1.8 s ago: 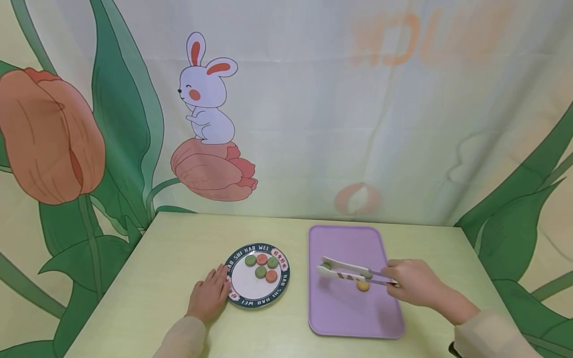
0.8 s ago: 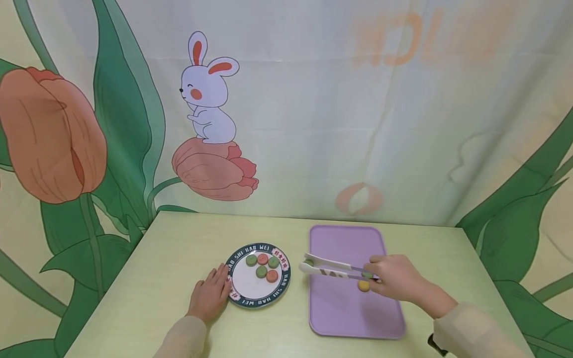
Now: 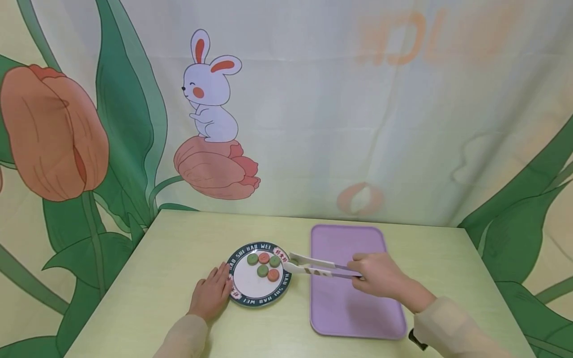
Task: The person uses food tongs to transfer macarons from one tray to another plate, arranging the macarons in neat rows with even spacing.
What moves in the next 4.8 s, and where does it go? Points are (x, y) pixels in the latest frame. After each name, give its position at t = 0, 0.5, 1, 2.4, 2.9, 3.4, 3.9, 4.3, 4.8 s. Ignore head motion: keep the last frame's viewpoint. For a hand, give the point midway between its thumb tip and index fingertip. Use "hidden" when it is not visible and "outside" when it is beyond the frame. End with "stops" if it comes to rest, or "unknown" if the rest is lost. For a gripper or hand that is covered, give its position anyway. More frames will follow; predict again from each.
white-tipped food tongs: (323, 268) (309, 267) (301, 268) (285, 268) stops
green macaron: (294, 262) (281, 262) (273, 264) (257, 265) (254, 265) (253, 265) (251, 266) stops
right hand: (342, 265) (331, 265) (321, 265) (301, 265) (296, 264) (294, 263) (292, 263) (294, 263) (300, 262)

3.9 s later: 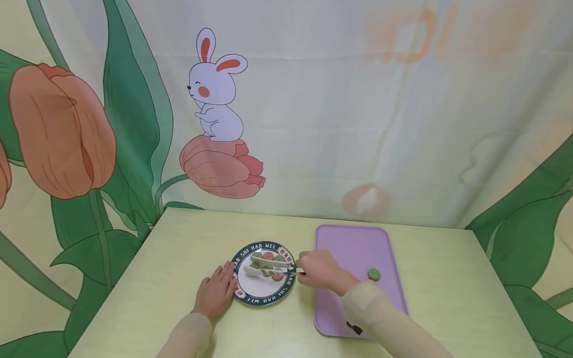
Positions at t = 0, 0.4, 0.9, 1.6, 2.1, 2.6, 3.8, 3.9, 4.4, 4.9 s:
white-tipped food tongs: (281, 267) (283, 268) (286, 267) (297, 270) (303, 275) (308, 279) (325, 279) (326, 279) (332, 280) (339, 280)
right hand: (296, 263) (298, 263) (304, 262) (315, 264) (322, 268) (326, 270) (344, 272) (344, 272) (350, 274) (356, 274)

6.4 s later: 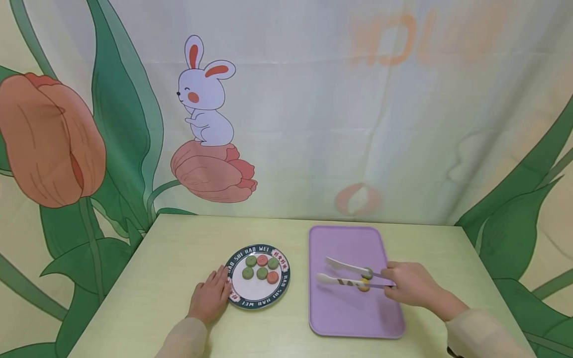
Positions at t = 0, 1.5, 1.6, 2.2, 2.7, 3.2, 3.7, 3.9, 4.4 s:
white-tipped food tongs: (355, 276) (376, 275) (377, 275) (386, 274) (392, 274) (394, 276) stops
right hand: (371, 273) (388, 275) (389, 275) (397, 275) (401, 276) (403, 277) (404, 281) (405, 282) unknown

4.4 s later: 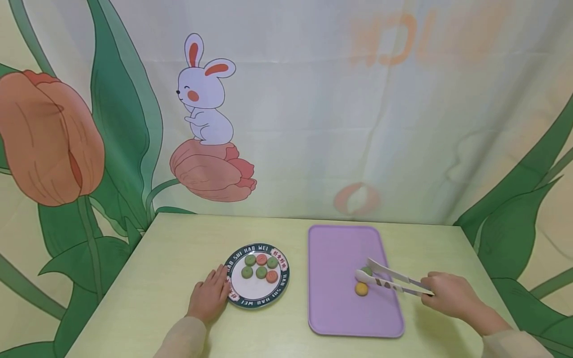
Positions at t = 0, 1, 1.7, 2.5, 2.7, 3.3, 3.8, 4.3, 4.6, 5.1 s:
white-tipped food tongs: (395, 279) (394, 278) (391, 274) (377, 269) (373, 269) (359, 268) (348, 269) (338, 270) (330, 272) (318, 273)
green macaron: (367, 269) (368, 269) (364, 264) (349, 258) (344, 258) (329, 259) (319, 260) (310, 262) (301, 265) (291, 268)

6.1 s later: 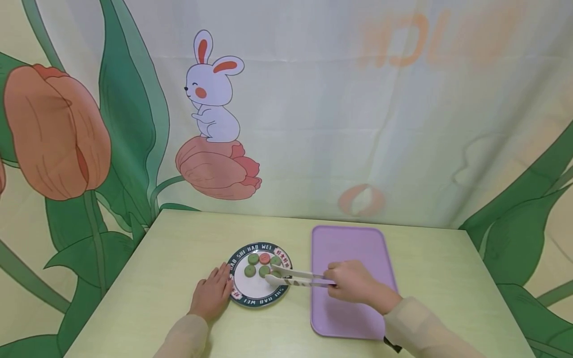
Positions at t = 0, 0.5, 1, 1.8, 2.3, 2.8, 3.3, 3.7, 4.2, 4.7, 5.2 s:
white-tipped food tongs: (303, 278) (294, 280) (288, 281) (280, 282) (278, 283) (276, 282) (275, 283) (277, 284) (280, 284) (288, 287) (296, 290)
green macaron: (276, 274) (267, 276) (261, 277) (253, 280) (251, 280) (248, 280) stops
right hand: (322, 273) (314, 274) (306, 275) (300, 277) (296, 278) (294, 277) (292, 277) (293, 277) (301, 277) (309, 279) (318, 280)

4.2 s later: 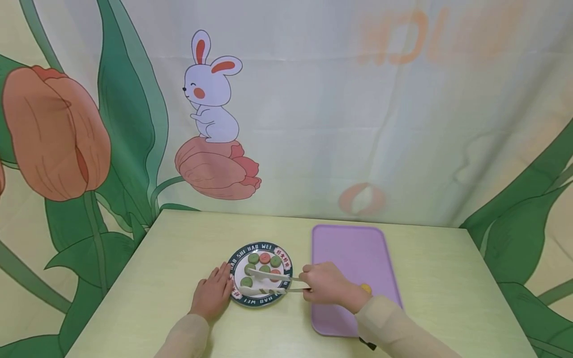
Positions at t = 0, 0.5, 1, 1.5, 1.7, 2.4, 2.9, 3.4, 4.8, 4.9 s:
white-tipped food tongs: (279, 283) (288, 287) (296, 290) (305, 293) (311, 293) (327, 290) (336, 288) (353, 289) (378, 292) (379, 292)
right hand: (301, 276) (308, 278) (318, 280) (326, 282) (331, 283) (349, 282) (356, 283) (368, 282) (390, 287) (391, 287)

